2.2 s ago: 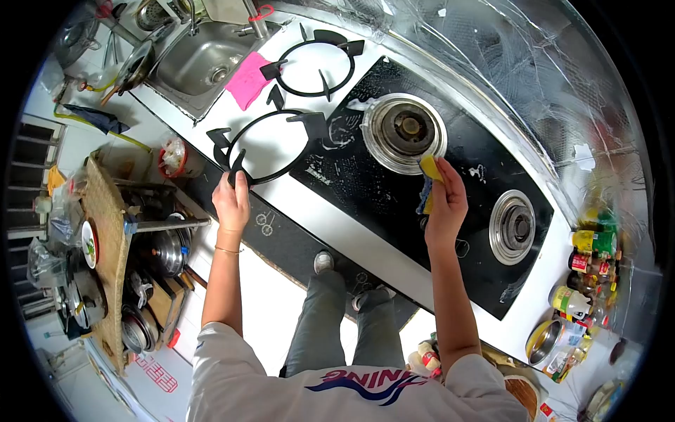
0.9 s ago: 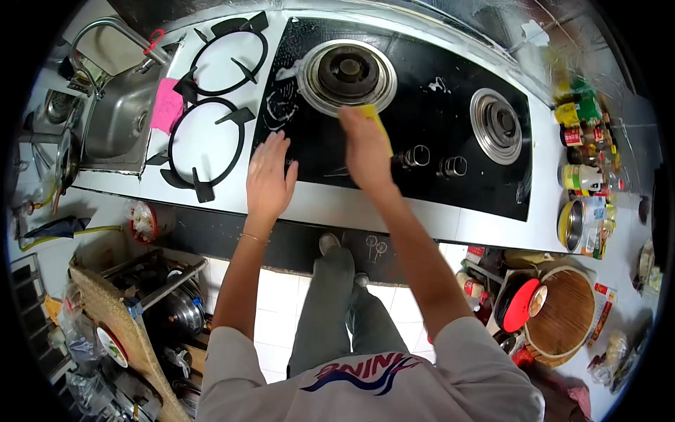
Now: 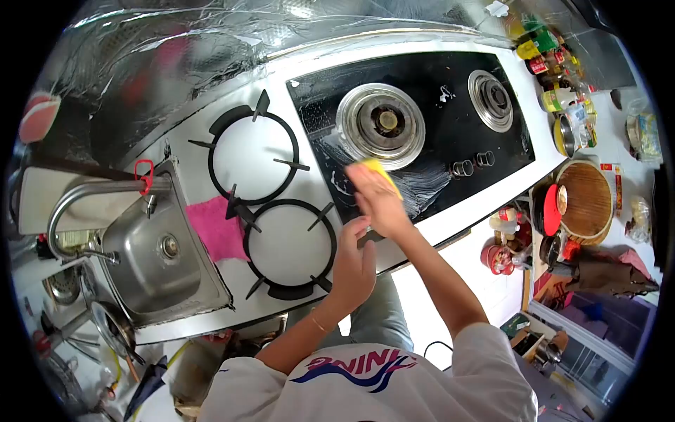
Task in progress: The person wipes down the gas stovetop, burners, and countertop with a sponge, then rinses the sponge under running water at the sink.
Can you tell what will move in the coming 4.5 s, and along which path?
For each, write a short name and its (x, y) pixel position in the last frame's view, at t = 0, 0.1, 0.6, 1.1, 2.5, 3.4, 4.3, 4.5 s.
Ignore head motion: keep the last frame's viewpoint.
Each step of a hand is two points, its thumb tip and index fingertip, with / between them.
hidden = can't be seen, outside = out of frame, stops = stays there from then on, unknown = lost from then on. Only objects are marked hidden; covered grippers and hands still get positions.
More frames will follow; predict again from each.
yellow sponge: (379, 175) (350, 143) (339, 91) (355, 77) (435, 131) (442, 97) (465, 86) (439, 67)
left hand: (369, 243)/(366, 221) (358, 224)/(355, 202) (339, 114)/(344, 96) (343, 83)/(362, 81) (423, 138)/(430, 133) (438, 105)/(445, 99) (456, 97)/(470, 93) (428, 76)/(446, 68)
right hand: (360, 195)/(353, 168) (321, 160)/(322, 130) (408, 194)/(405, 178) (421, 198)/(428, 175) (433, 190)/(437, 166) (435, 193)/(439, 168) (431, 194)/(436, 169) (448, 197)/(450, 180)

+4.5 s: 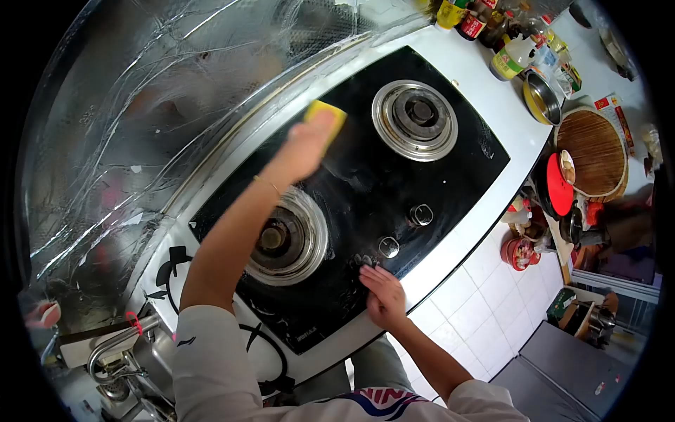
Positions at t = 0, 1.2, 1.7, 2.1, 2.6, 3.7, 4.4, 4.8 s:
yellow sponge: (324, 121) (352, 86) (361, 75) (353, 76) (357, 71) (388, 73) (445, 83) (398, 68)
left hand: (315, 142)/(334, 116) (354, 108)/(360, 88) (361, 90)/(366, 74) (350, 91)/(361, 73) (351, 87)/(361, 70) (383, 81)/(397, 77) (358, 149)/(347, 102) (365, 150)/(348, 99)
right hand: (375, 289)/(367, 273) (453, 171)/(456, 149) (456, 171)/(455, 149) (455, 172)/(456, 148) (452, 173)/(453, 149) (458, 173)/(453, 157) (446, 94)/(440, 84) (406, 74)/(401, 69)

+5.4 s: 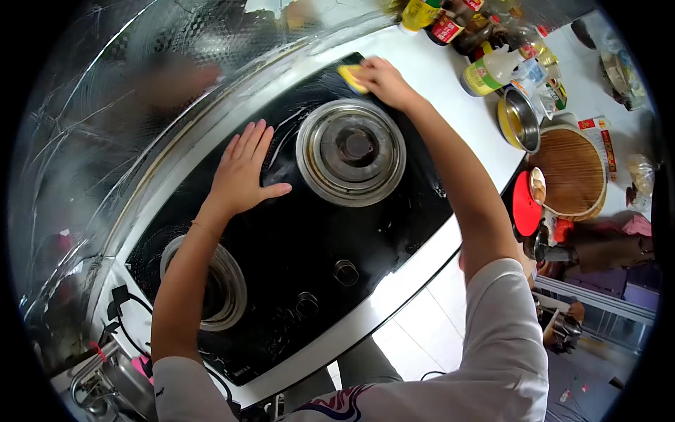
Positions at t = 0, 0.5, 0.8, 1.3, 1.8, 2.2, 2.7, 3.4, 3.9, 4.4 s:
yellow sponge: (353, 78) (321, 85) (313, 85) (254, 126) (250, 134) (247, 179) (251, 237) (308, 239) (339, 215) (397, 190)
left hand: (285, 186)/(268, 127) (282, 181)/(272, 140) (246, 210)/(230, 166) (251, 211)/(224, 164) (249, 218)/(215, 168) (249, 223)/(215, 166) (233, 227)/(222, 162) (245, 238)/(225, 169) (246, 239)/(224, 168) (251, 239)/(225, 165)
right hand: (355, 81)/(351, 77) (330, 93)/(329, 89) (312, 88)/(320, 90) (255, 127)/(258, 117) (251, 134)/(254, 130) (253, 182)/(253, 173) (255, 237)/(253, 230) (315, 240)/(313, 236) (350, 223)/(343, 209) (404, 206)/(401, 200)

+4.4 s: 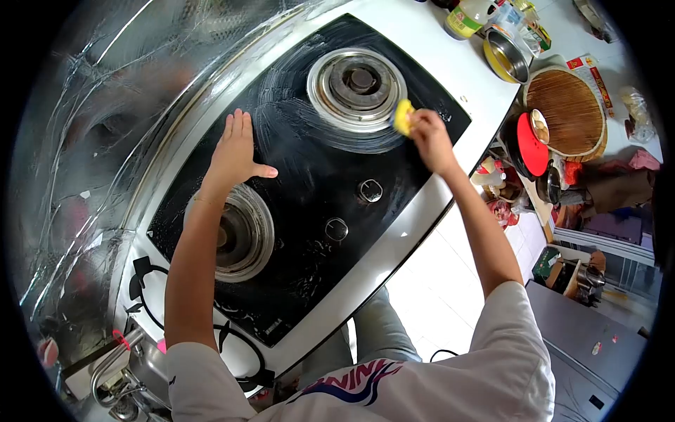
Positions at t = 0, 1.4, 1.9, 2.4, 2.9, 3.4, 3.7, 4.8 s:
yellow sponge: (404, 117) (441, 100) (455, 108) (433, 119) (354, 226) (338, 162) (351, 168) (314, 191)
left hand: (273, 178)/(243, 115) (323, 182)/(300, 109) (323, 179)/(299, 109) (324, 175)/(300, 108) (324, 174)/(302, 109) (318, 169)/(306, 117) (281, 187)/(287, 157) (284, 217)/(289, 194)
right hand: (413, 131)/(409, 125) (447, 108)/(446, 100) (455, 120)/(457, 123) (432, 133)/(434, 133) (355, 247)/(347, 227) (356, 168)/(343, 161) (363, 160)/(353, 164) (324, 197)/(311, 187)

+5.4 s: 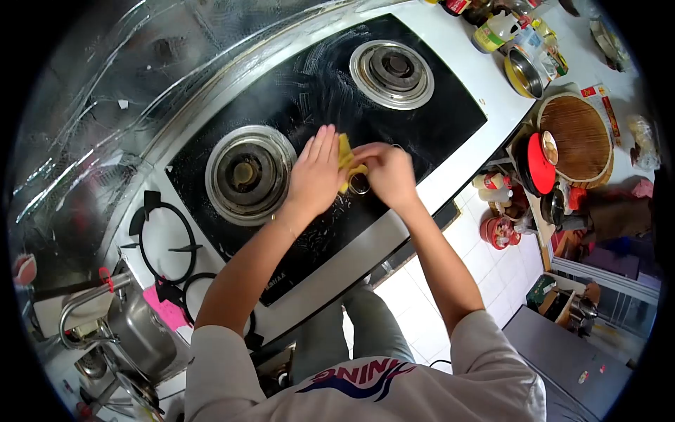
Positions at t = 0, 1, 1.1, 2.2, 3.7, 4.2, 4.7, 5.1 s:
yellow sponge: (345, 160) (334, 156) (333, 188) (357, 128) (360, 209) (307, 255) (329, 294) (302, 297)
left hand: (340, 166)/(334, 135) (330, 168)/(331, 138) (332, 202)/(332, 170) (365, 137)/(346, 118) (366, 225)/(356, 205) (316, 270)/(307, 251) (324, 304)/(327, 290) (306, 312)/(302, 298)
right hand: (368, 156)/(357, 160) (410, 183)/(411, 159) (410, 183)/(410, 160) (413, 189)/(410, 169) (426, 182)/(418, 166) (423, 181)/(417, 165) (379, 262)/(369, 250) (360, 296)/(351, 286)

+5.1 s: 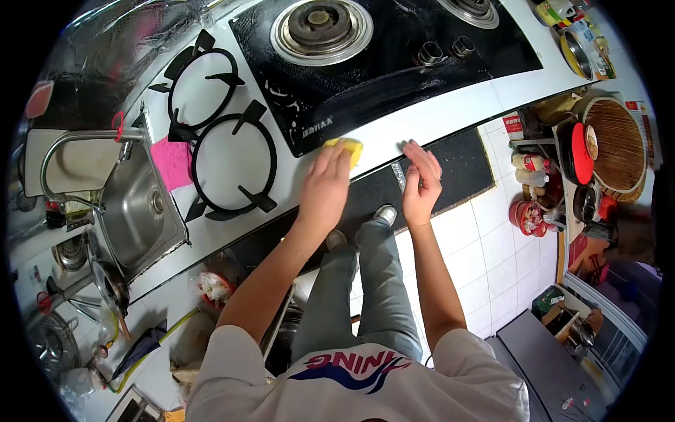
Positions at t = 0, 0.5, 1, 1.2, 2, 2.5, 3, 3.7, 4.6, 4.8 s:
yellow sponge: (345, 152) (420, 124) (493, 95) (524, 87) (546, 81) (547, 56) (553, 50) outside (539, 15) (549, 26)
white plastic jug with gold cap: (554, 9) (554, 9) (554, 9) (554, 9) (554, 9) (554, 9) (554, 9) (554, 9) (562, 38) (564, 44)
left hand: (343, 174)/(344, 152) (416, 142)/(420, 127) (485, 106)/(490, 93) (516, 96)/(520, 85) (544, 91)/(545, 85) (545, 66)/(547, 56) (550, 59)/(555, 52) (518, 8)/outside (533, 17)/(540, 15) (542, 25)/(548, 27)
right hand: (414, 164)/(406, 150) (474, 151)/(470, 135) (508, 137)/(506, 123) (528, 139)/(527, 127) (552, 114)/(550, 105) (568, 111)/(567, 103) (571, 86)/(568, 77) (551, 42)/(553, 37) (570, 49)/(570, 50) (574, 55)/(574, 57)

